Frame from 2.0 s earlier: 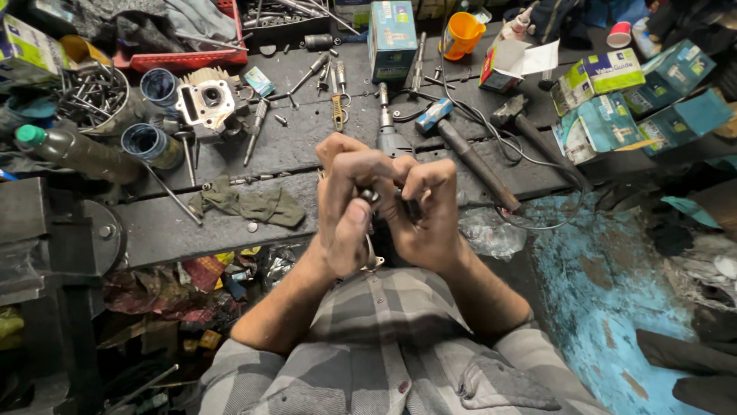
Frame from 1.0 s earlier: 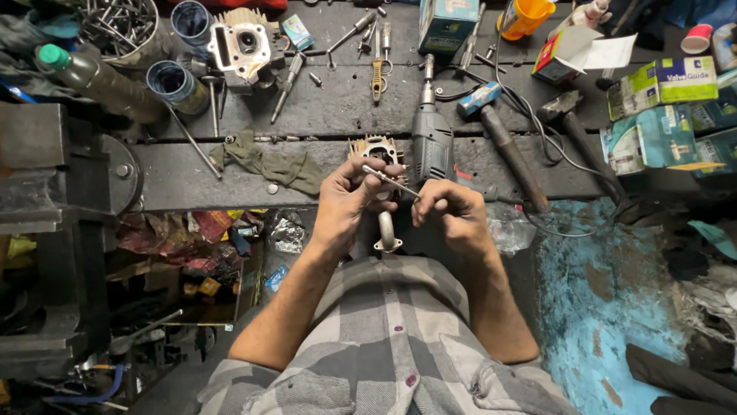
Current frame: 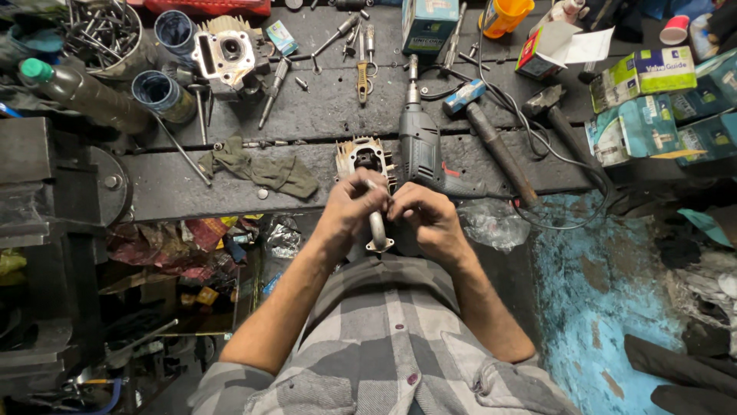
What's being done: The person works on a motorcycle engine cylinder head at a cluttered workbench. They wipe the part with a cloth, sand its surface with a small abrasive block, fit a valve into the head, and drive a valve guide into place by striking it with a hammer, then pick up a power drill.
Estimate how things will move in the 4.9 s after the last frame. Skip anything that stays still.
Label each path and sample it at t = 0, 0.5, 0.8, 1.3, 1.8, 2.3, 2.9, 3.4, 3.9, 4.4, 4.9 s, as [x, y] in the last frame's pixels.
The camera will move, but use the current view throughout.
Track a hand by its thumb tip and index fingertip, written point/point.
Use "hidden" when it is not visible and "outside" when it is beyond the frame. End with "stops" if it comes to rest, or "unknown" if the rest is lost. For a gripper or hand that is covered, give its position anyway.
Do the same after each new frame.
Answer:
cylinder head with intake pipe: [365, 164] [365, 164] [364, 164] [367, 171] [369, 180] [360, 167] [364, 156] [352, 172] stops
steel engine valve: [387, 196] [385, 189] [408, 190] [453, 174] [486, 179] [490, 174] [447, 155] [444, 165] [428, 142] [464, 132] [491, 148]
left hand: [373, 184]/[376, 179] [376, 185]/[387, 177] [383, 187]/[373, 159] [392, 188]/[349, 159] [346, 215]/[373, 144] [325, 143]/[392, 144] [377, 187]/[355, 121] [342, 204]/[355, 138] [357, 203]/[352, 137] [398, 68]/[389, 66] [486, 150]/[490, 138]
right hand: [401, 207]/[395, 214] [399, 201]/[392, 204] [407, 192]/[414, 176] [446, 184]/[448, 165] [472, 182]/[471, 170] [475, 177]/[474, 161] [439, 157]/[433, 143] [437, 171]/[430, 157] [421, 152]/[415, 136] [456, 144]/[461, 118] [492, 157]/[494, 149]

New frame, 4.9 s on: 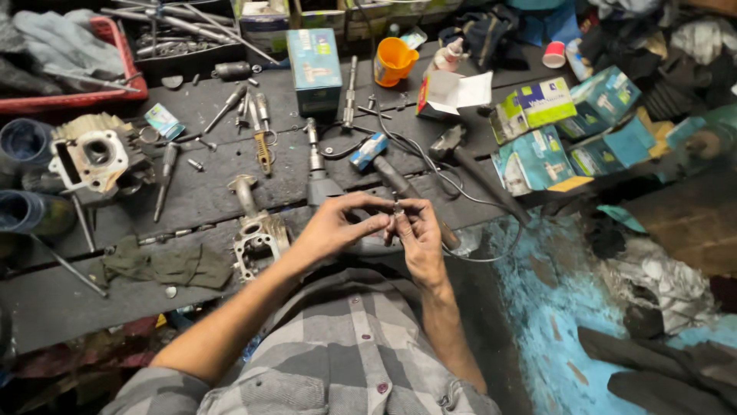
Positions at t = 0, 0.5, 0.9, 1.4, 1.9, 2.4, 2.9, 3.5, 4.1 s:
steel engine valve: [396, 207] [336, 190] [277, 174] [240, 162] [242, 160] [245, 158] [247, 155] [207, 227] [201, 264]
small metal valve guide: [387, 212] [334, 232] [289, 249] [231, 271] [170, 364] [137, 331] [146, 271] [190, 237] [186, 263]
left hand: [383, 222]/[388, 206] [291, 212]/[304, 198] [246, 333]/[237, 348] [241, 273]/[238, 258] [184, 366]/[185, 352] [149, 333]/[157, 315] [149, 274]/[157, 255] [188, 249]/[188, 228] [178, 265]/[180, 254]
right hand: [399, 217]/[400, 207] [307, 207]/[323, 188] [293, 181]/[254, 168] [237, 175]/[234, 164] [266, 129]/[276, 120] [304, 112]/[311, 108] [250, 160]/[247, 147] [214, 232]/[208, 219] [195, 274]/[191, 255]

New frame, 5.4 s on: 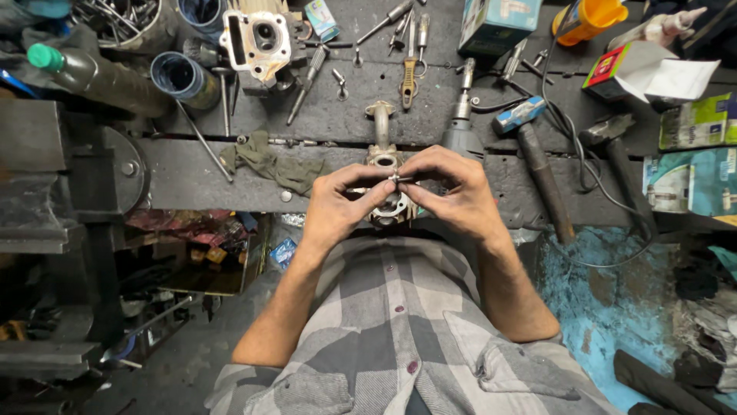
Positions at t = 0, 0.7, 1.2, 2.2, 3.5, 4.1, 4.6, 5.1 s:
steel engine valve: [409, 179] [450, 138] [475, 153] [477, 168] [446, 158] [435, 151] [446, 150] [433, 149]
olive green cloth: [272, 163] [272, 163] [272, 163] [272, 163] [272, 163] [272, 163] [272, 163] [299, 176]
left hand: [389, 187]/[389, 169] [372, 159]/[372, 146] [379, 142]/[377, 143] [376, 170]/[385, 147] [379, 195]/[380, 166] [378, 192]/[378, 163] [288, 140]/[280, 117] [301, 166]/[276, 139]
right hand: [406, 190]/[407, 173] [452, 139]/[448, 130] [484, 158]/[479, 153] [481, 171]/[476, 165] [449, 159]/[442, 156] [442, 150]/[434, 148] [454, 151]/[447, 148] [441, 148]/[433, 144]

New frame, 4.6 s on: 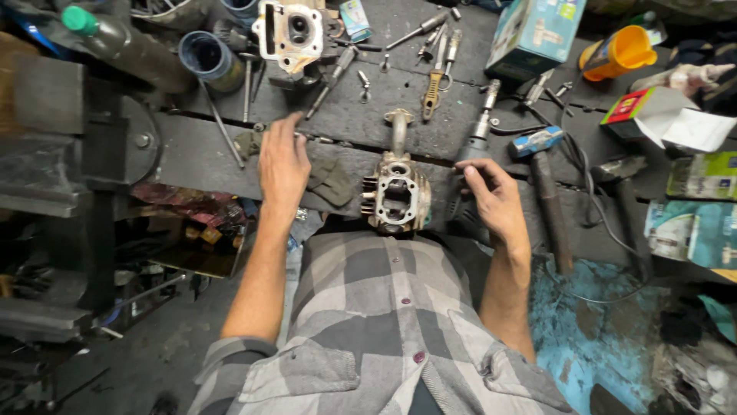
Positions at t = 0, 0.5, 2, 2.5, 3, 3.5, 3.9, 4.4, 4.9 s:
steel engine valve: [458, 168] [444, 166] hidden [563, 104] stops
olive green cloth: [322, 176] [311, 174] [284, 151] stops
steel drift punch: [538, 88] [538, 88] [544, 83] [619, 101] [455, 181] [400, 126] [403, 124] [400, 118] [405, 115]
blue-headed hammer: [549, 194] [549, 194] [549, 194] [549, 194] [549, 194] [549, 194] [549, 194] [549, 194] [546, 177]
left hand: [304, 136]/[300, 113] [312, 163]/[291, 134] [327, 172]/[322, 162] [331, 179]/[328, 159] [443, 202]/[445, 173] [394, 98]/[413, 99] [399, 104]/[419, 105] [418, 120]/[411, 125] [424, 111]/[406, 141]
right hand: [466, 170]/[459, 166] [454, 165]/[447, 161] [520, 89]/[556, 79] [608, 89]/[618, 85] [444, 180]/[452, 153] [511, 171]/[518, 148] [517, 180]/[522, 157] [557, 170]/[588, 157] [546, 169]/[564, 178]

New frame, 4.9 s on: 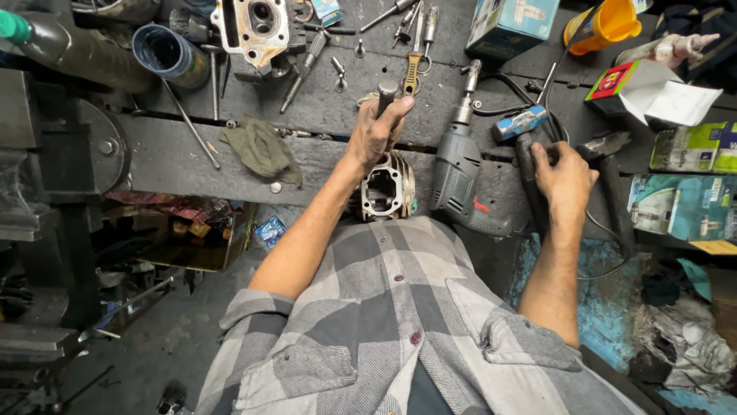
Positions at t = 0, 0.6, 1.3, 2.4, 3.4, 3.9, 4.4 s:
blue-headed hammer: [533, 173] [513, 154] [516, 122] [513, 137] [493, 140] [495, 126] [523, 109]
left hand: [406, 99]/[389, 132] [410, 111]/[395, 134] [408, 116]/[391, 137] [413, 126]/[404, 132] [413, 127]/[404, 133] [410, 123]/[396, 140] [412, 133]/[402, 137]
right hand: [533, 148]/[551, 155] [521, 145]/[520, 137] [472, 57]/[446, 52] [471, 82]/[450, 71] [431, 87]/[424, 75] [450, 67]/[438, 40] [488, 45]/[469, 42]

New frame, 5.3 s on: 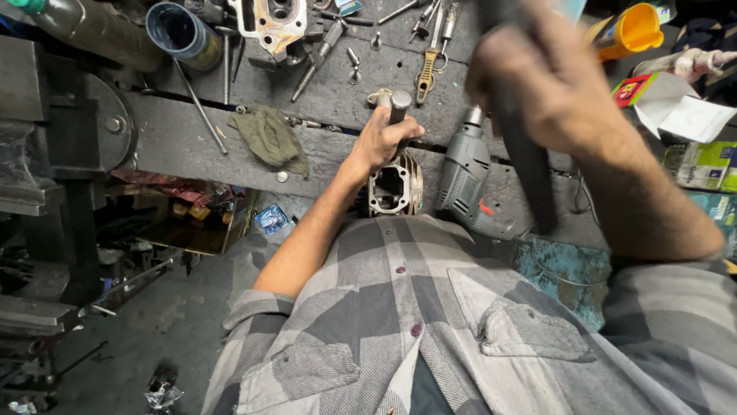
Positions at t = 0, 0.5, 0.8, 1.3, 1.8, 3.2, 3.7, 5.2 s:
blue-headed hammer: [515, 104] [547, 123] [517, 135] [574, 92] [506, 142] [507, 155] [531, 82] [494, 138]
left hand: [420, 133]/[415, 131] [418, 126]/[413, 132] [416, 123]/[404, 139] [411, 114]/[399, 137] [413, 115]/[409, 124] [412, 124]/[406, 134] [411, 128]/[416, 126] [410, 133]/[405, 138]
right hand: [484, 52]/[473, 49] [531, 45]/[511, 65] [452, 74]/[461, 87] outside [453, 76]/[444, 92] [437, 94]/[428, 106] [517, 17]/[496, 8] [442, 86]/[443, 91]

